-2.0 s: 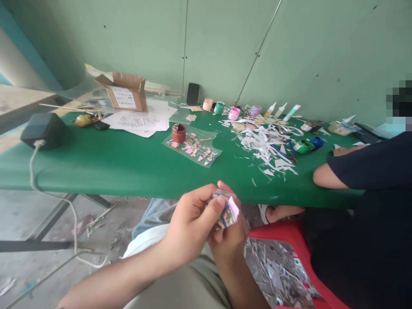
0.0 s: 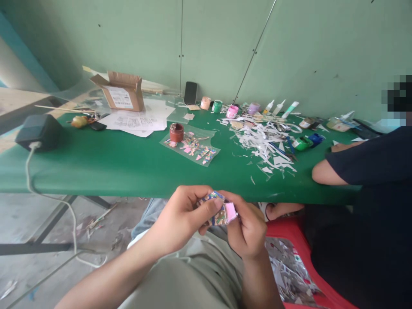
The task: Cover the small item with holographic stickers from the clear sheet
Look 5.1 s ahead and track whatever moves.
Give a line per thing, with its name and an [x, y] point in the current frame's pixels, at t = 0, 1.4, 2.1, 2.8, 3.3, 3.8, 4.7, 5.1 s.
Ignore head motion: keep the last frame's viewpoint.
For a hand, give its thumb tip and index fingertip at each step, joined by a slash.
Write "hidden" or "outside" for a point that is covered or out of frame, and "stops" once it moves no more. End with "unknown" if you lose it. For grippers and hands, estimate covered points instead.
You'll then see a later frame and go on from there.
small pink item with holographic pattern: [220, 210] [218, 212] [211, 194] [237, 159] [195, 140] [187, 138] stops
clear sheet of holographic stickers: [192, 147] [192, 147] [192, 147] [190, 143] [178, 120] [180, 116] [193, 143] [194, 133]
red-brown paint jar: [176, 132] [176, 132] [176, 132] [176, 132] [168, 125] [168, 117] [179, 119] [178, 105]
slim craft knife: hidden [240, 195] [244, 188] [257, 162] hidden hidden hidden hidden
left hand: [235, 198]/[217, 218] [229, 199]/[215, 220] [218, 191]/[206, 197] [206, 157]/[203, 151] [163, 98]/[168, 102] [174, 93]/[179, 99] [178, 136]/[187, 131] [181, 117]/[182, 113]
right hand: [226, 206]/[211, 195] [233, 195]/[227, 183] [225, 188]/[225, 202] [248, 158]/[248, 168] [205, 137]/[204, 146] [205, 128]/[203, 126] [206, 126]/[209, 127] [207, 121]/[208, 121]

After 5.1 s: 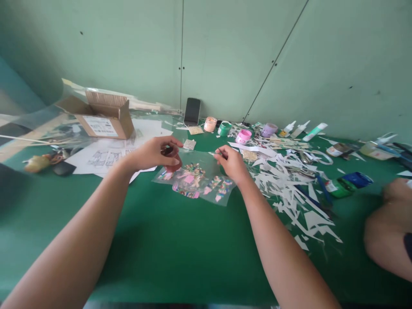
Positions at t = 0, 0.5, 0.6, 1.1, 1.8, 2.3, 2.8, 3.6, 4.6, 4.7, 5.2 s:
clear sheet of holographic stickers: [196, 179] [204, 178] [209, 183] [218, 164] [223, 169] [223, 147] [228, 142] [208, 143] [189, 149] stops
red-brown paint jar: [171, 158] [172, 152] [176, 156] [181, 153] [169, 145] [157, 138] [190, 151] hidden hidden hidden [212, 153]
slim craft knife: hidden hidden hidden hidden [251, 149] [257, 143] [263, 144] [247, 140] hidden hidden hidden
left hand: [178, 160]/[180, 149] [186, 158]/[184, 141] [190, 161]/[189, 146] [195, 156]/[190, 148] [172, 131]/[161, 134] [166, 138]/[163, 136] [198, 154]/[197, 145] [191, 140]/[182, 147] [192, 148]/[187, 146] [195, 148]/[189, 151] [190, 145]/[185, 150]
right hand: [214, 155]/[215, 154] [226, 144]/[229, 154] [229, 142]/[231, 153] [231, 145]/[228, 155] [237, 152]/[241, 157] [242, 142]/[243, 146] [249, 139]/[250, 144] [235, 134]/[234, 140] [215, 160]/[208, 162] stops

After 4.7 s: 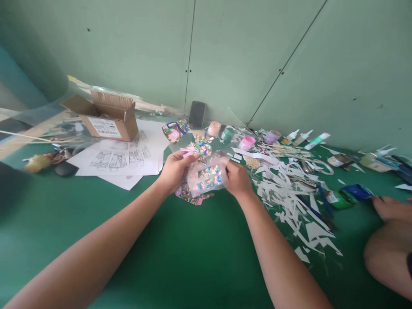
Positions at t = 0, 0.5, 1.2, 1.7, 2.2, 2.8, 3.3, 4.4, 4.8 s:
clear sheet of holographic stickers: [198, 156] [195, 155] [196, 156] [201, 161] [208, 169] [208, 176] [210, 190] [208, 174] [208, 178]
blank clear film offcut: hidden hidden hidden hidden [249, 178] [248, 200] hidden [253, 189] [255, 200]
left hand: [203, 155]/[196, 157] [198, 151]/[191, 155] [199, 152]/[191, 155] [209, 161]/[197, 163] [214, 169]/[201, 172] [216, 184]/[205, 182] [220, 198]/[208, 196] [213, 168]/[207, 176] [220, 176]/[212, 182]
right hand: [220, 167]/[213, 168] [222, 167]/[215, 170] [222, 165]/[213, 163] [223, 162]/[214, 160] [228, 160]/[221, 163] [235, 158]/[228, 162] unknown

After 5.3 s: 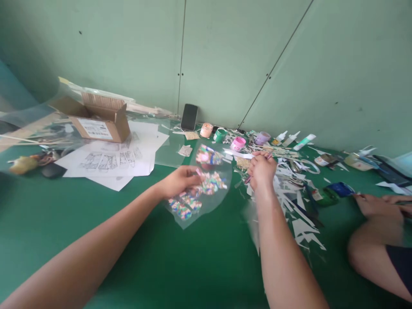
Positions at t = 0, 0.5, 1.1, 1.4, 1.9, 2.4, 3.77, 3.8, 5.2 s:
clear sheet of holographic stickers: [200, 184] [187, 159] [182, 153] [184, 153] [181, 149] [183, 155] [194, 189] [194, 189] [191, 189]
blank clear film offcut: [255, 216] [241, 222] [235, 225] [235, 225] [256, 193] [260, 186] hidden hidden hidden
slim craft knife: hidden [255, 160] hidden hidden hidden hidden [226, 174] stops
left hand: [206, 182]/[196, 184] [186, 160]/[182, 157] [181, 153]/[178, 153] [181, 153]/[178, 152] [178, 152]/[176, 150] [182, 154]/[180, 154] [203, 171]/[195, 172] [203, 171]/[195, 172] [204, 175]/[195, 173]
right hand: [253, 156]/[256, 155] [241, 158]/[242, 158] [230, 200]/[235, 196] [229, 195]/[239, 200] [267, 201]/[270, 201] [263, 174]/[268, 178] [213, 171]/[229, 180] [213, 171]/[229, 180] [208, 173]/[228, 183]

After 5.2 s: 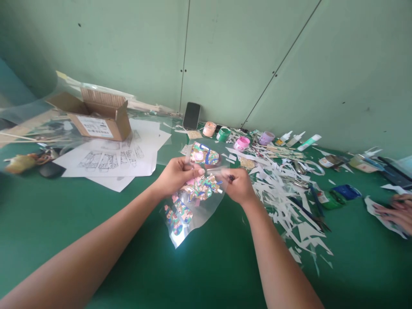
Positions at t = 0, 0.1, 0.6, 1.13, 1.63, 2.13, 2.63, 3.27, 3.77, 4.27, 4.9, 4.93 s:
left hand: [209, 176]/[199, 174] [209, 176]/[199, 174] [210, 177]/[197, 175] [210, 180]/[198, 170] [209, 175]/[199, 162] [201, 168]/[195, 155] [202, 168]/[195, 158] [205, 172]/[195, 160] [205, 172]/[199, 160] [207, 176]/[201, 163] [201, 177]/[199, 165] [202, 177]/[200, 166]
right hand: [213, 174]/[233, 184] [213, 174]/[231, 184] [210, 178]/[223, 187] [209, 181]/[224, 188] [211, 179]/[223, 185] [217, 171]/[232, 181] [214, 172]/[230, 181] [210, 179]/[223, 186] [210, 181]/[221, 187] [206, 184]/[217, 189] unknown

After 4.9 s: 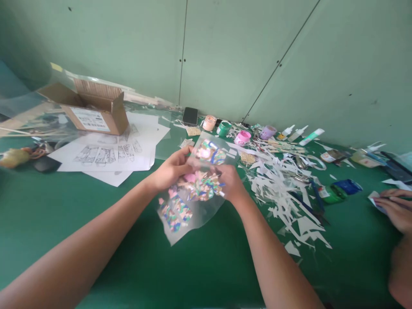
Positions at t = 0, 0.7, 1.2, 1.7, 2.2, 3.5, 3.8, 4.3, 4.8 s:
clear sheet of holographic stickers: [198, 186] [202, 184] [202, 181] [199, 183] [200, 188] [198, 162] [198, 161] [214, 164] [224, 193]
slim craft knife: hidden hidden hidden hidden hidden [237, 155] [241, 154] [250, 160] [237, 169]
left hand: [201, 171]/[199, 160] [214, 176]/[196, 175] [210, 174]/[196, 174] [205, 175]/[186, 174] [211, 181]/[197, 176] [192, 146]/[190, 151] [188, 145]/[191, 142] [191, 148]/[185, 129] [206, 164]/[205, 167]

